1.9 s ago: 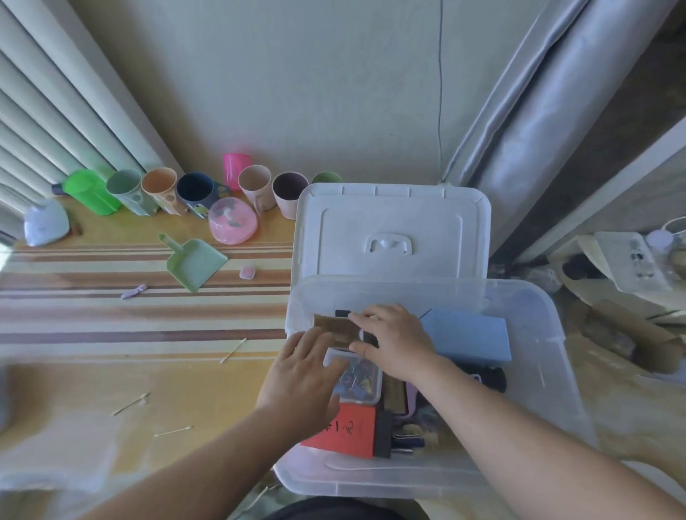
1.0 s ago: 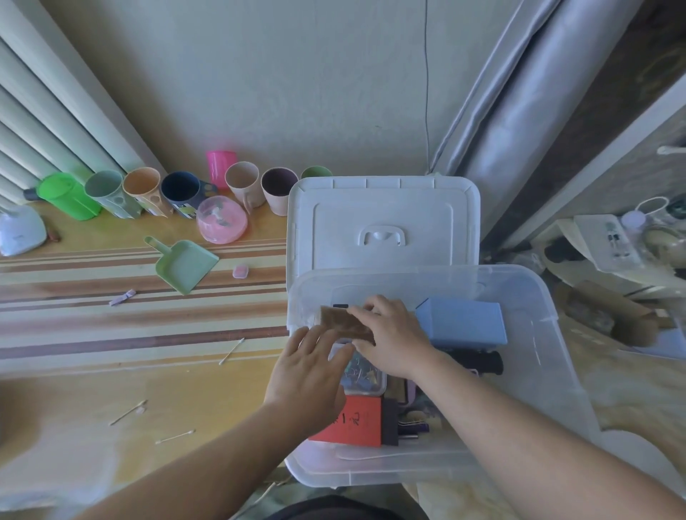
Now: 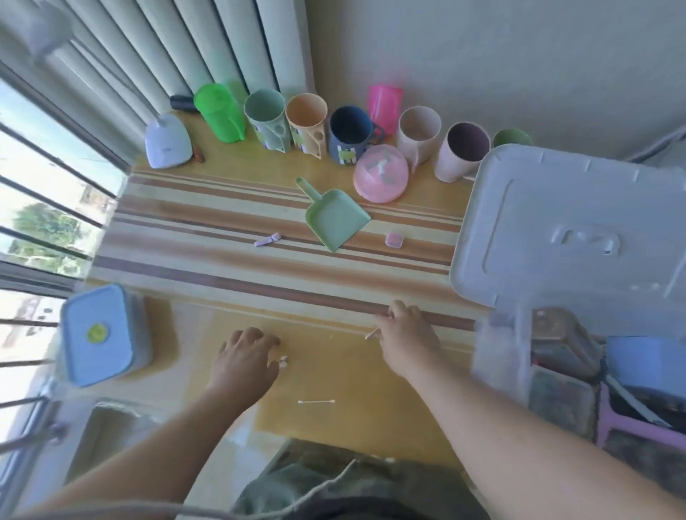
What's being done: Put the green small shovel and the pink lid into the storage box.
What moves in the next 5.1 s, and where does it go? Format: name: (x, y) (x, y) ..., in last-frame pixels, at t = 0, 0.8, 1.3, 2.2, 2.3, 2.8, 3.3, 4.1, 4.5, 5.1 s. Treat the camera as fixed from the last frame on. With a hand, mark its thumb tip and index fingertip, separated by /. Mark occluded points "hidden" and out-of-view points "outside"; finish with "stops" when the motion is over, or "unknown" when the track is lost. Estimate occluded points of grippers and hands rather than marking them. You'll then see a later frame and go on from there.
white cotton swab: (373, 332) (308, 399) (309, 403) (362, 311) (395, 298) (574, 427) (558, 452) stops
white cotton swab: (281, 359) (280, 346) (277, 323) (320, 276) (325, 271) (653, 410) (669, 464) hidden hidden hidden
white cotton swab: (316, 401) (312, 410) (309, 404) (362, 311) (395, 299) (577, 430) hidden hidden hidden hidden
small purple clip: (267, 240) (267, 240) (267, 240) hidden hidden hidden hidden (632, 468) hidden hidden
left hand: (278, 364)/(277, 345) (272, 349)/(271, 350) (263, 336)/(272, 323) (287, 268)/(281, 272) (322, 280)/(316, 283) (638, 402)/(611, 382) (632, 447)/(648, 415) (682, 484)/outside (635, 407)/(655, 389) (332, 242)/(344, 208)
right hand: (387, 337)/(379, 327) (318, 405)/(325, 402) (333, 393)/(330, 393) (378, 319)/(381, 324) (415, 312)/(418, 317) (597, 433)/(601, 445) (665, 468)/(655, 424) outside (670, 412)/(663, 400) (404, 247)/(402, 232)

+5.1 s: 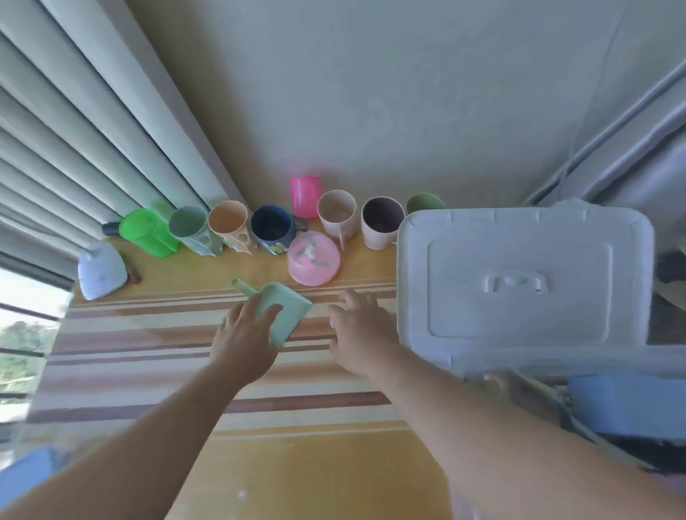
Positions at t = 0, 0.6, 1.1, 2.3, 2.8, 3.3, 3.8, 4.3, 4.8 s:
small green shovel: (281, 310) (290, 322) (423, 328) outside outside stops
round pink lid with blades: (313, 258) (313, 258) (313, 258) (313, 258) (313, 258) (313, 258) (313, 299) (438, 328) (656, 498)
left hand: (269, 344)/(276, 306) (259, 333)/(262, 310) (372, 357)/(374, 341) outside/(624, 494) (415, 347)/(429, 329) (297, 289)/(278, 247) (311, 327)/(291, 285) (449, 402)/(402, 296) outside/(648, 437)
right hand: (337, 337)/(333, 320) (338, 347)/(331, 340) (521, 395)/(524, 362) outside (560, 377)/(561, 373) (330, 289)/(337, 250) (304, 304)/(330, 280) (440, 396)/(464, 274) outside/(672, 444)

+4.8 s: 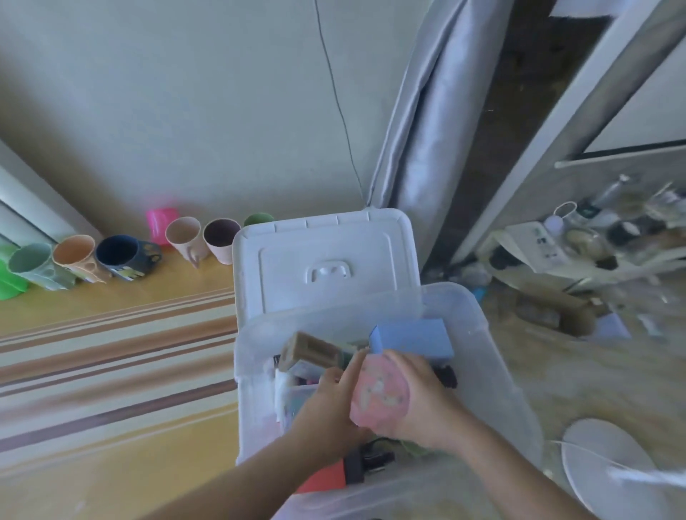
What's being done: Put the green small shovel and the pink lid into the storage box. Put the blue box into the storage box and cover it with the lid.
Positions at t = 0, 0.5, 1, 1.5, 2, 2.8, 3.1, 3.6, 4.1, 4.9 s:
round pink lid with blades: (379, 392) (381, 413) (392, 413) stops
blue-lidded box with yellow valve: hidden hidden outside outside outside outside (195, 369) (344, 360) (318, 408) (307, 427)
left hand: (383, 432)/(364, 349) (369, 440)/(362, 378) (172, 458)/(172, 416) outside outside outside (149, 427)/(125, 321) (329, 417)/(319, 316) (308, 469)/(305, 376) (249, 298)/(242, 277)
right hand: (367, 437)/(381, 351) (383, 450)/(383, 378) (196, 446)/(181, 393) outside outside outside (223, 425)/(207, 317) (372, 411)/(358, 322) (341, 456)/(324, 365) (411, 268)/(407, 241)

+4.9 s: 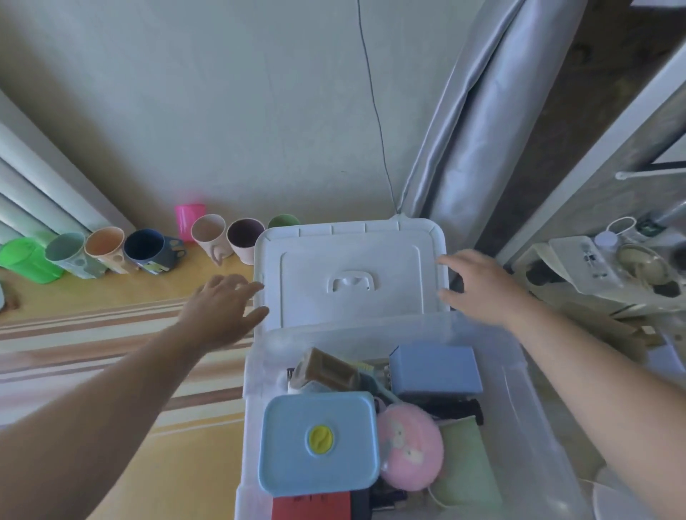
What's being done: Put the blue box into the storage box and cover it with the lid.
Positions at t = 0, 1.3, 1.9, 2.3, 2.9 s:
white storage box lid: (352, 282) (393, 381) (391, 443) (395, 434) (371, 416)
left hand: (264, 309)/(260, 285) (213, 450)/(239, 427) outside outside/(343, 496) outside/(315, 460)
right hand: (441, 292)/(439, 260) (578, 445)/(566, 432) outside outside/(521, 443) (502, 512)/(492, 422)

